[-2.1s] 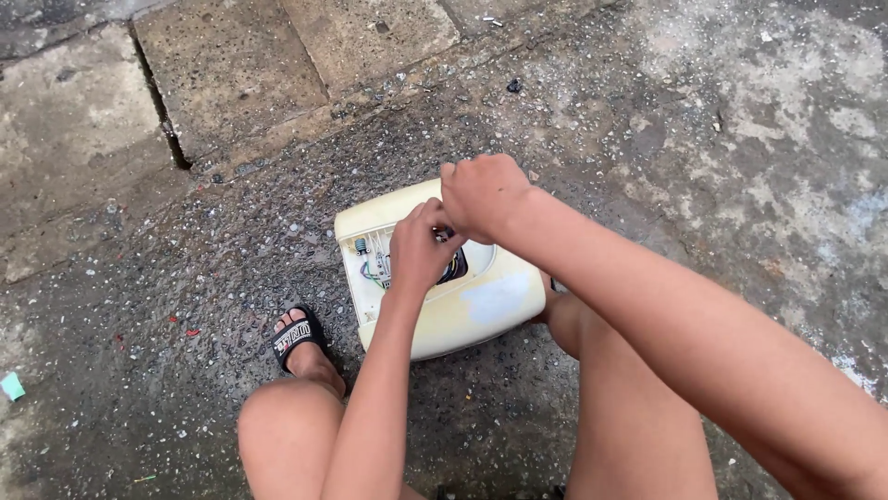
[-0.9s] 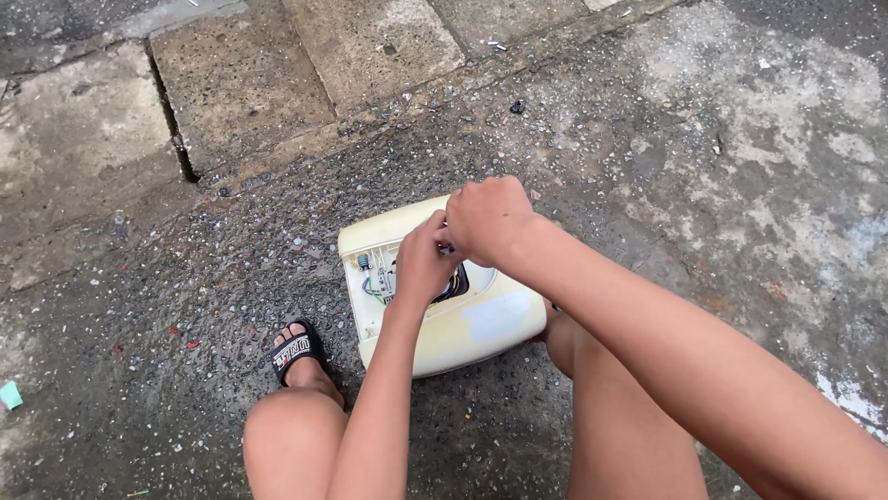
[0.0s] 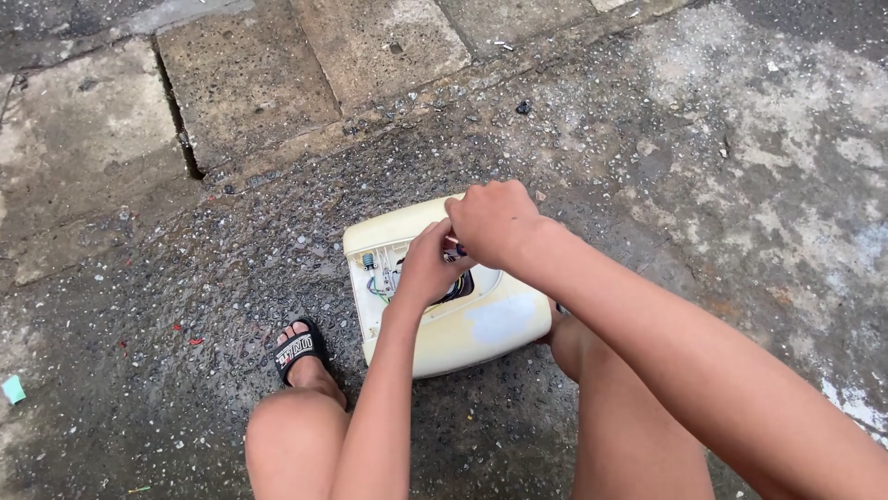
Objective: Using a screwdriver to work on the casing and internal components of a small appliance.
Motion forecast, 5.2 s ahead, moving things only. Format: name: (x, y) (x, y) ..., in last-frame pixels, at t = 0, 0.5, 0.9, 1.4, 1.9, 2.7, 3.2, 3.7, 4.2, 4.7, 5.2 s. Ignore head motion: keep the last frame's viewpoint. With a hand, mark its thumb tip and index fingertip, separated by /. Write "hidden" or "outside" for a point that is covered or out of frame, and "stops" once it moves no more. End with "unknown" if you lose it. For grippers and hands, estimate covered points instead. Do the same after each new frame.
orange and blue screwdriver: (452, 244) (451, 241) (446, 250) (452, 247) (446, 256) (397, 221) (353, 218) (329, 271) (356, 249) (370, 234) (442, 331)
left hand: (470, 262)/(461, 249) (468, 259)/(463, 247) (463, 257)/(460, 246) (473, 260)/(462, 248) (469, 261)/(454, 250) (429, 233)/(422, 223) (384, 217)/(382, 211) (335, 268)/(336, 267) (377, 253)/(374, 252) (397, 243)/(390, 240) (426, 347)/(428, 326)
right hand: (467, 226)/(473, 217) (461, 252)/(469, 219) (459, 242)/(475, 216) (464, 240)/(469, 216) (460, 241)/(470, 217) (482, 279)/(472, 244) (610, 254)/(597, 240) (632, 408)/(627, 412) (646, 395)/(640, 387) (580, 209)/(575, 197) (458, 255)/(462, 252)

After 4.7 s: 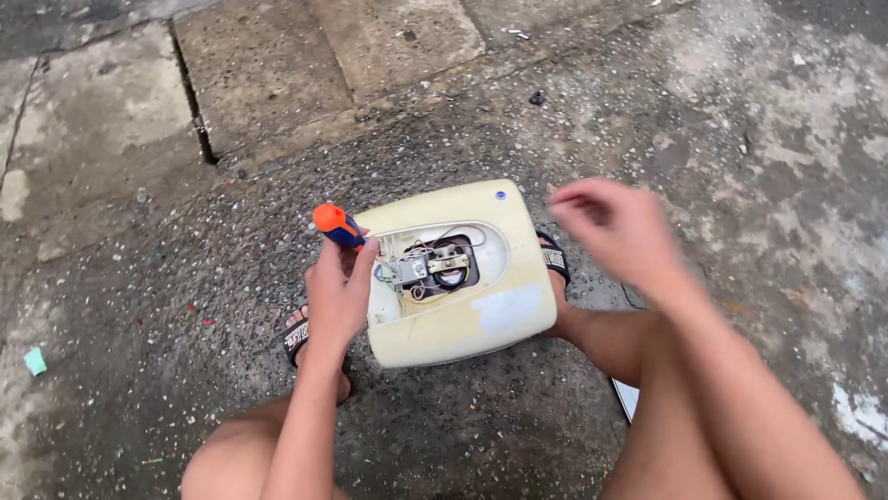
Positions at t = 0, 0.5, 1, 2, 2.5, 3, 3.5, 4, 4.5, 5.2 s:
orange and blue screwdriver: (344, 232) (423, 331) (443, 360) (440, 355) (442, 363) (440, 360) (445, 356) (429, 355) (393, 359) (403, 356)
grey thermostat with wires: (412, 269) (412, 269) (397, 268) (394, 265) (398, 271) (368, 246) (384, 253) (653, 199) (676, 370) (630, 402)
left hand: (371, 241)/(367, 238) (405, 347)/(408, 325) (422, 372)/(425, 353) (421, 374)/(425, 350) (423, 369)/(426, 350) (424, 372)/(426, 353) (427, 369)/(427, 349) (410, 373)/(413, 352) (381, 380)/(386, 327) (392, 378)/(392, 333)
right hand: (565, 211)/(560, 198) (445, 252)/(451, 248) (448, 245)/(449, 246) (448, 244)/(452, 236) (431, 249)/(436, 244) (412, 236)/(423, 227) (422, 235)/(431, 228) (746, 208)/(758, 192) (694, 376)/(697, 378) (653, 423)/(664, 415)

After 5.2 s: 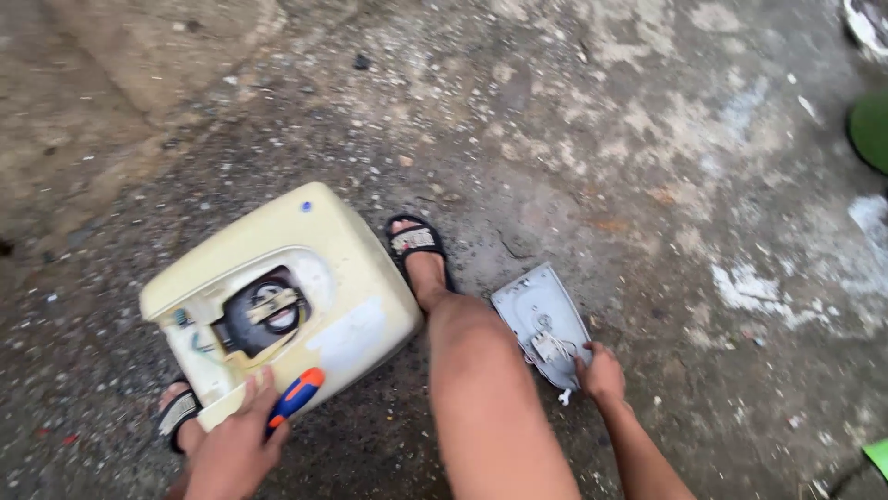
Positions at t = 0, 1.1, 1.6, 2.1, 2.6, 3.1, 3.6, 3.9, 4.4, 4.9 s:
orange and blue screwdriver: (289, 401) (216, 338) (195, 301) (189, 305) (186, 308) (185, 302) (159, 318) (168, 310) (160, 314) (152, 318)
left hand: (281, 430)/(270, 382) (219, 362)/(209, 337) (207, 319)/(210, 317) (212, 316)/(211, 313) (221, 317)/(213, 312) stops
right hand: (578, 360)/(587, 348) (225, 349)/(222, 323) (204, 306)/(203, 292) (185, 298)/(216, 290) (179, 288)/(213, 280) (188, 312)/(178, 265) (158, 327)/(162, 286) (179, 315)/(162, 281) (123, 321)/(159, 278) (153, 320)/(159, 286)

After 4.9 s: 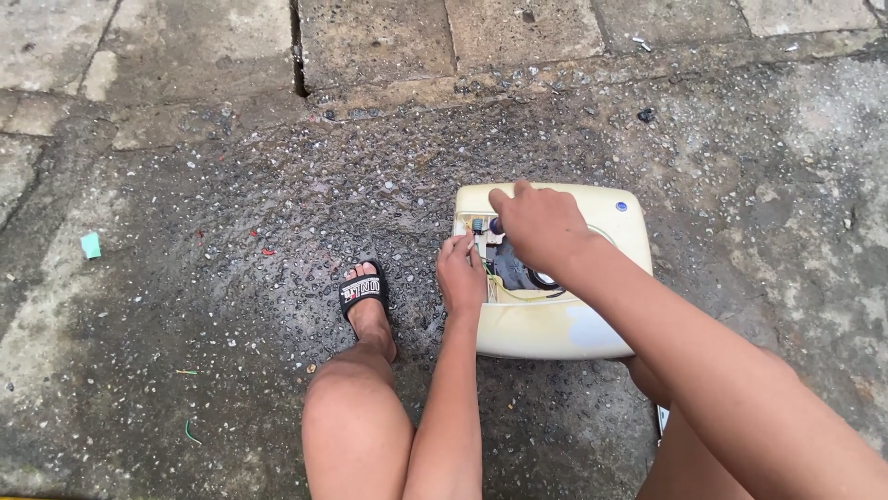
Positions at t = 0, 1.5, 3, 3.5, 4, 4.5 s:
orange and blue screwdriver: (497, 225) (493, 225) (491, 230) (500, 230) (530, 232) (543, 236)
right hand: (503, 228)/(516, 206) (502, 235)/(511, 209) (513, 224)/(501, 215) (513, 240)/(506, 211) (538, 243)/(533, 217) (543, 247)/(548, 228)

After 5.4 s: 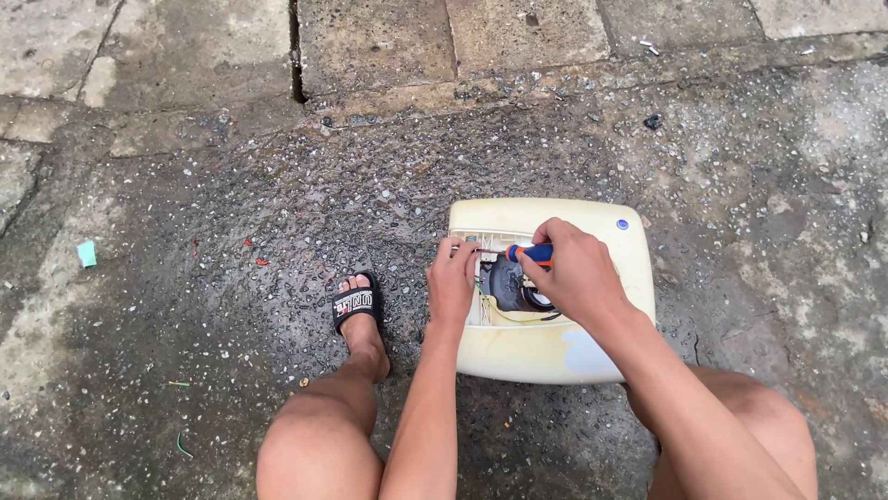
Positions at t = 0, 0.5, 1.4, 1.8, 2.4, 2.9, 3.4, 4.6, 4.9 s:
orange and blue screwdriver: (527, 254) (485, 241) hidden hidden hidden (478, 227) (475, 229) hidden hidden
left hand: (475, 257)/(478, 251) (484, 259)/(482, 233) (480, 243)/(476, 238) (482, 249)/(484, 237) (480, 253)/(473, 235) (482, 248)/(477, 235) (472, 246)/(469, 234) (468, 255)/(463, 247) (465, 253)/(462, 244)
right hand: (524, 257)/(542, 249) (502, 244)/(495, 221) (487, 240)/(492, 215) (488, 248)/(499, 212) (478, 233)/(496, 223) (486, 237)/(501, 223) (480, 236)/(488, 218) (466, 243)/(478, 218) (461, 233)/(459, 229)

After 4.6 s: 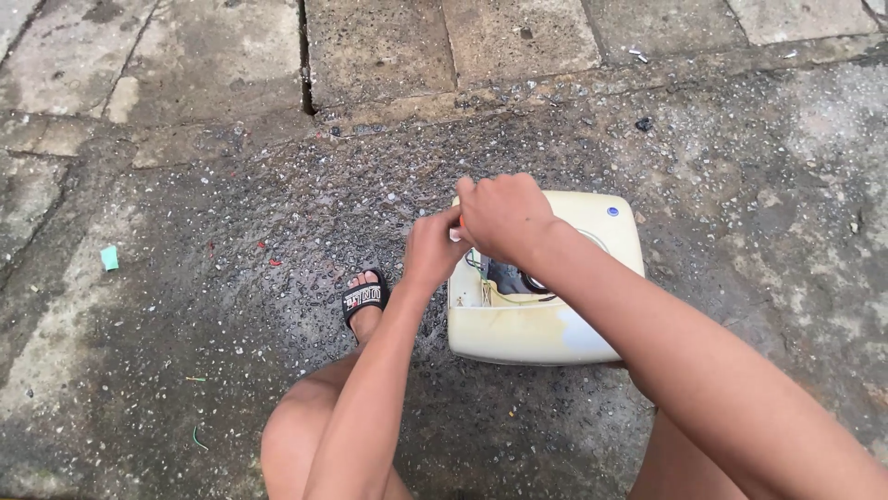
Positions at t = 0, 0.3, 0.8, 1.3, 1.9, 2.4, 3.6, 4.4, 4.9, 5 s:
orange and blue screwdriver: hidden hidden hidden hidden hidden hidden hidden (431, 263) (380, 279) (353, 295)
left hand: (470, 242)/(465, 235) (467, 241)/(463, 233) (467, 244)/(461, 237) (468, 246)/(461, 241) (471, 241)/(461, 233) (465, 243)/(459, 239) (479, 243)/(470, 228) (456, 253)/(437, 259) (419, 257)/(399, 264) (400, 267)/(379, 272)
right hand: (467, 229)/(478, 206) (463, 219)/(461, 216) (466, 219)/(463, 214) (468, 223)/(470, 213) (468, 217)/(475, 214) (471, 231)/(478, 213) (487, 239)/(487, 213) (502, 257)/(500, 248) (486, 259)/(486, 250) (486, 256)/(488, 249)

